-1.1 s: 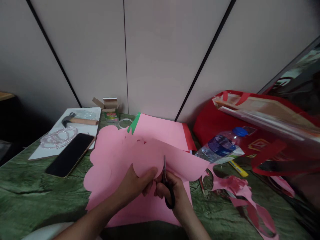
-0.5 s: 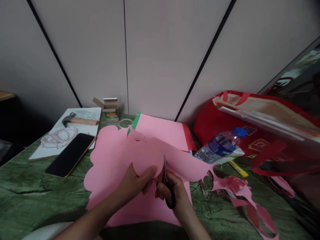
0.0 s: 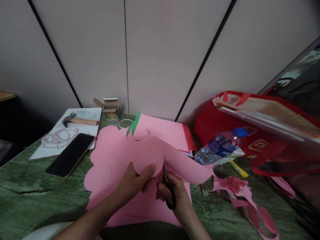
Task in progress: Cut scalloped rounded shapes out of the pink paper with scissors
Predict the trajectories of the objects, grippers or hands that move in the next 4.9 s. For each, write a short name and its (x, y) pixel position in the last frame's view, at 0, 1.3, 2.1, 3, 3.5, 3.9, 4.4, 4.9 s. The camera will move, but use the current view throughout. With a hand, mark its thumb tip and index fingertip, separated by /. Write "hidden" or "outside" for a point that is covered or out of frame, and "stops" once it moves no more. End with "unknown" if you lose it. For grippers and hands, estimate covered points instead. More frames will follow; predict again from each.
partly cut pink paper sheet: (173, 158) (171, 160) (172, 159) (171, 158) (169, 161) (173, 166) stops
left hand: (153, 167)/(146, 188) (157, 171)/(150, 189) (157, 171)/(150, 189) (153, 166)/(147, 189) (155, 168)/(150, 187) (157, 171)/(152, 187) (158, 172)/(152, 190) (159, 173)/(153, 192)
right hand: (156, 184)/(160, 188) (155, 186)/(159, 186) (156, 186)/(160, 187) (157, 186)/(160, 188) (153, 188)/(158, 188) (156, 186)/(158, 180) (154, 188)/(158, 178) (155, 186)/(159, 184)

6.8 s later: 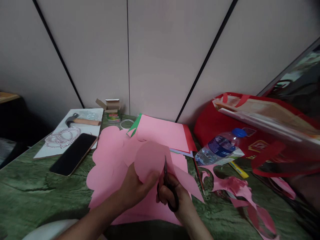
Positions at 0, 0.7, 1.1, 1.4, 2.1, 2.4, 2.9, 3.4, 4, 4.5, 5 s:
black-handled scissors: (167, 183) (166, 188) (172, 185) (172, 185) (175, 173) (167, 176) stops
partly cut pink paper sheet: (175, 170) (178, 170) (179, 169) (180, 169) (189, 166) (160, 195) stops
pink paper circle: (150, 162) (153, 163) (155, 163) (155, 166) (153, 160) (150, 154) (151, 155) (153, 156) stops
right hand: (158, 188)/(159, 189) (156, 195)/(159, 193) (159, 188)/(161, 182) (160, 189)/(162, 183) (167, 172)/(168, 174) (161, 176)/(161, 174) (159, 176)/(161, 173) (157, 174)/(160, 174) (157, 175)/(159, 176) (157, 174)/(161, 176) (158, 177)/(162, 177)

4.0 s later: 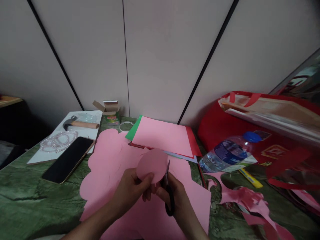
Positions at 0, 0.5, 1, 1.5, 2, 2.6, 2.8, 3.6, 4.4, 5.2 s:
left hand: (154, 174)/(154, 193) (155, 175)/(154, 194) (153, 172)/(152, 193) (152, 171)/(149, 193) (151, 168)/(149, 191) (153, 176)/(145, 193) (153, 176)/(145, 191) (152, 174)/(143, 187) (150, 172)/(138, 185) (148, 169)/(136, 182)

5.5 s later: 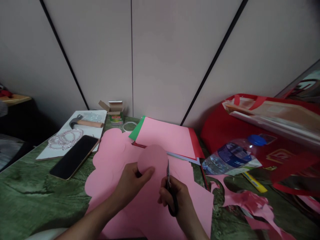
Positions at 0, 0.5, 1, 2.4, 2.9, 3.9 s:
black-handled scissors: (170, 188) (193, 182) (184, 176) (220, 179) (162, 199) (165, 198)
partly cut pink paper sheet: (160, 209) (160, 209) (160, 209) (162, 180) (145, 153) (153, 158)
pink paper circle: (153, 162) (149, 158) (114, 141) hidden hidden hidden
left hand: (153, 169)/(140, 180) (153, 166)/(151, 187) (129, 145)/(128, 143) (145, 175)/(144, 172) (142, 152)/(145, 148) (154, 169)/(156, 168)
right hand: (158, 188)/(163, 189) (182, 174)/(182, 180) (178, 176)/(179, 170) (209, 170)/(219, 169) (148, 211)/(150, 195) (153, 200)/(155, 193)

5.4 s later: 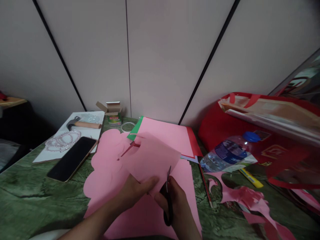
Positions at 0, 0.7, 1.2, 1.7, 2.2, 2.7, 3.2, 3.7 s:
left hand: (157, 177)/(157, 170) (157, 178)/(157, 175) (156, 179)/(157, 179) (157, 178)/(158, 179) (156, 180)/(156, 182) (156, 178)/(156, 181) (156, 179)/(156, 169) (156, 179)/(157, 173)
right hand: (154, 192)/(157, 181) (154, 190)/(157, 188) (154, 190)/(156, 188) (154, 191)/(157, 190) (153, 191)/(157, 190) (154, 190)/(158, 193) (155, 192)/(157, 177) (154, 192)/(157, 183)

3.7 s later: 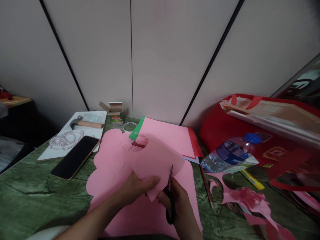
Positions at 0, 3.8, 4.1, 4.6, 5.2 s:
black-handled scissors: (170, 193) hidden hidden hidden (147, 188)
partly cut pink paper sheet: (154, 161) (146, 154) (146, 153) (147, 152) (149, 151)
left hand: (158, 178)/(159, 172) (145, 163)/(143, 169) (145, 164)/(144, 168) (145, 163)/(147, 171) (144, 160)/(141, 159)

